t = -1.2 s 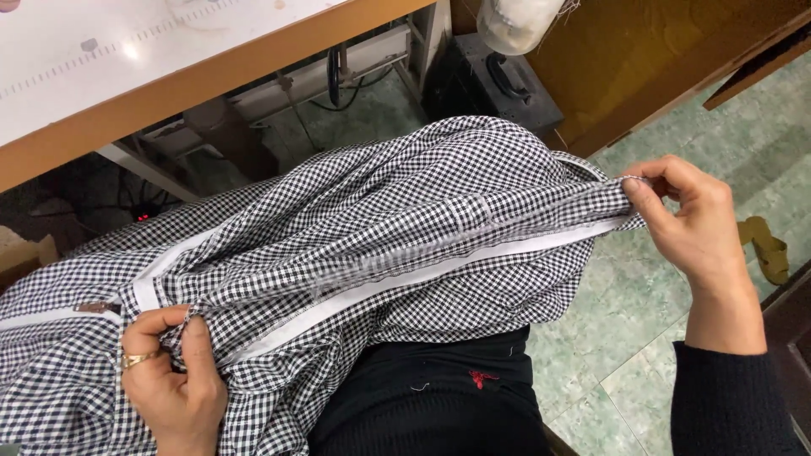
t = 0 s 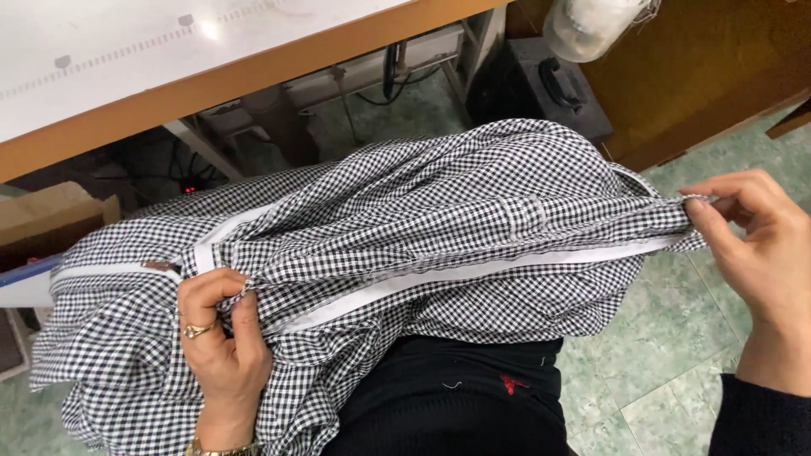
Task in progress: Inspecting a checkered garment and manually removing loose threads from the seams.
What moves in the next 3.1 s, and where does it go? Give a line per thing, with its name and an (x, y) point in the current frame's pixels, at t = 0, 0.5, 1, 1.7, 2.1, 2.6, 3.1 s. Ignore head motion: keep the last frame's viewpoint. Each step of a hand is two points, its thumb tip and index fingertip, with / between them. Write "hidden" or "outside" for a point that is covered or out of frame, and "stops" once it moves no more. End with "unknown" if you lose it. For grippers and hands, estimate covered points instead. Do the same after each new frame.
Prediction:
black-and-white checkered garment: (374, 263) (361, 263) (302, 298) (281, 306) (282, 309) (278, 315) (334, 258)
left hand: (240, 292)/(242, 287) (239, 294)/(241, 288) (237, 307)/(242, 297) (240, 305)/(242, 298) (240, 307)/(243, 298) (241, 309)/(249, 301) (223, 286)/(215, 290)
right hand: (693, 200)/(688, 191) (642, 191)/(631, 183) (278, 303)/(286, 279) (295, 254)/(296, 273) (301, 295)/(291, 288) (278, 269)/(284, 281) (569, 207)/(558, 198)

